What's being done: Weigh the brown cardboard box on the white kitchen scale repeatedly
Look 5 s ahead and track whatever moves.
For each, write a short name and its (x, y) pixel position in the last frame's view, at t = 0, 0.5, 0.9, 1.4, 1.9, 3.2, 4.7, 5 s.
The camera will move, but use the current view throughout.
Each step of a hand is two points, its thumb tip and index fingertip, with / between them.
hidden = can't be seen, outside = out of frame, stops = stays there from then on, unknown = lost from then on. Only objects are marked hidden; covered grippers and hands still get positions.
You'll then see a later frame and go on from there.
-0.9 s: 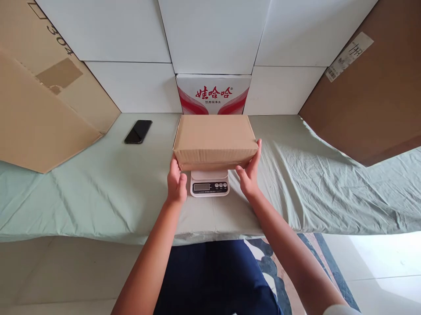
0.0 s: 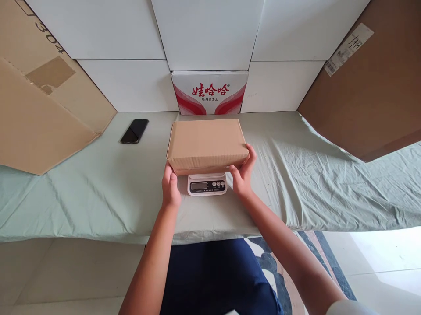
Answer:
brown cardboard box: (207, 145) (207, 145) (207, 145) (208, 145) (207, 145) (206, 126) (209, 147) (207, 147)
left hand: (172, 173)/(176, 156) (172, 174)/(175, 156) (169, 174)/(171, 154) (164, 175)/(168, 153) (169, 174)/(175, 155) (169, 136)/(177, 131) (167, 185)/(169, 161) (166, 185)/(169, 160)
right hand: (230, 166)/(245, 145) (230, 166)/(245, 145) (232, 166)/(247, 145) (244, 160)/(252, 140) (238, 160)/(241, 140) (231, 134)/(239, 121) unknown

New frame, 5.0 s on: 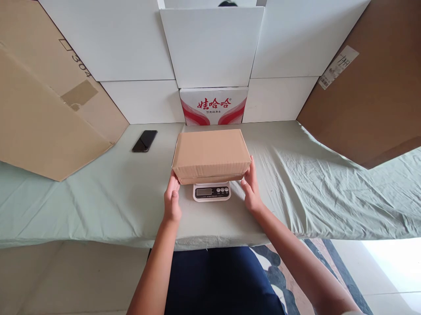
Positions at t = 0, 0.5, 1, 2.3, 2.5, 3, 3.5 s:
brown cardboard box: (211, 155) (213, 155) (214, 155) (214, 155) (215, 155) (213, 139) (209, 132)
left hand: (174, 190)/(176, 167) (176, 187)/(177, 167) (177, 187)/(177, 167) (174, 186)/(174, 166) (176, 187)/(176, 166) (181, 167)/(182, 147) (183, 145)/(186, 139)
right hand: (241, 180)/(250, 156) (244, 176)/(243, 159) (246, 173)/(241, 161) (249, 173)/(249, 158) (250, 174)/(251, 155) (241, 157)/(246, 134) (227, 145)/(235, 128)

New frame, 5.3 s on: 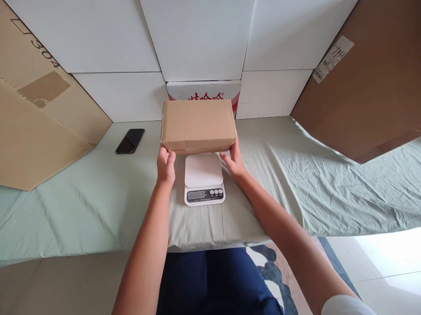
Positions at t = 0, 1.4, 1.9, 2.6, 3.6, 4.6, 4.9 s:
brown cardboard box: (199, 126) (203, 155) (203, 155) (204, 155) (202, 134) (202, 129) (203, 128)
left hand: (172, 152)/(175, 141) (172, 184)/(176, 171) (172, 184)/(174, 169) (172, 186)/(175, 169) (177, 147)/(179, 138) (178, 148)/(181, 140) (180, 150)/(182, 140)
right hand: (221, 155)/(232, 128) (229, 180)/(236, 152) (230, 180)/(239, 152) (233, 178)/(237, 152) (224, 141)/(229, 126) (221, 147)/(230, 129) (221, 151)/(233, 127)

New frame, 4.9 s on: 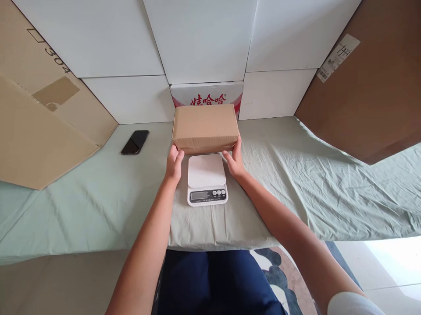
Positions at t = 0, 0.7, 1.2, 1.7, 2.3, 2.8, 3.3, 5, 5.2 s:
brown cardboard box: (206, 129) (207, 155) (206, 154) (207, 154) (207, 154) (207, 154) (206, 154) (203, 133) (203, 133)
left hand: (183, 150)/(185, 140) (167, 193)/(175, 169) (169, 187)/(176, 166) (170, 187)/(176, 165) (162, 190)/(158, 165) (162, 191)/(164, 165) (162, 191)/(164, 165) (179, 147)/(179, 138) (176, 145)/(177, 139)
right hand: (223, 151)/(236, 128) (232, 181)/(238, 155) (231, 180)/(239, 154) (231, 180)/(238, 156) (239, 175)/(247, 153) (239, 174)/(244, 153) (238, 174)/(242, 153) (226, 141)/(237, 126) (228, 141)/(238, 128)

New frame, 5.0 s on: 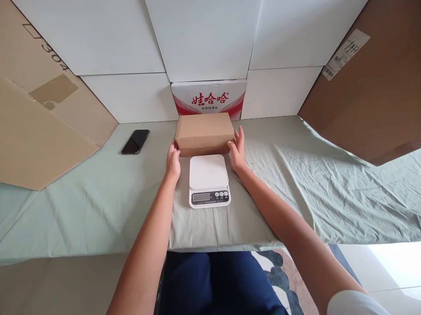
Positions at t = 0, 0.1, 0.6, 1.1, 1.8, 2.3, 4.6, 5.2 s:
brown cardboard box: (205, 133) (205, 133) (205, 133) (207, 132) (206, 156) (207, 155) (204, 129) (208, 151)
right hand: (229, 142)/(239, 126) (231, 141)/(241, 128) (229, 141)/(237, 128) (228, 141)/(231, 126) (242, 182)/(247, 155) (241, 182)/(248, 154) (221, 148)/(234, 124) (235, 183)/(252, 152)

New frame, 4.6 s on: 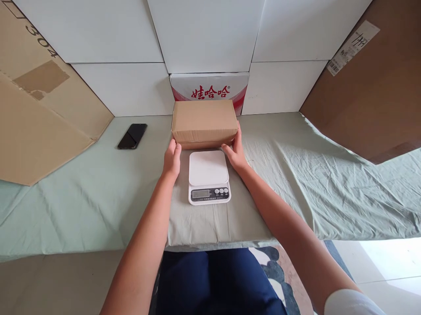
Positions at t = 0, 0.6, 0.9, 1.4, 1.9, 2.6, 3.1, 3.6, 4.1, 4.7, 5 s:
brown cardboard box: (205, 123) (209, 147) (210, 150) stops
left hand: (180, 142)/(183, 134) (175, 195)/(176, 165) (172, 189)/(178, 164) (168, 188)/(177, 165) (167, 188)/(178, 165) (158, 182)/(163, 158) (155, 181)/(165, 157) (155, 181)/(165, 158) (154, 180)/(165, 158) (155, 180)/(168, 159) (165, 185)/(175, 164)
right hand: (222, 143)/(235, 119) (236, 180)/(254, 149) (236, 175)/(251, 147) (236, 177)/(246, 151) (237, 177)/(244, 153) (253, 167)/(256, 153) (249, 162)/(247, 153) (249, 159)/(245, 155) (249, 159)/(245, 156) (250, 159)/(245, 155) (251, 162)/(247, 151)

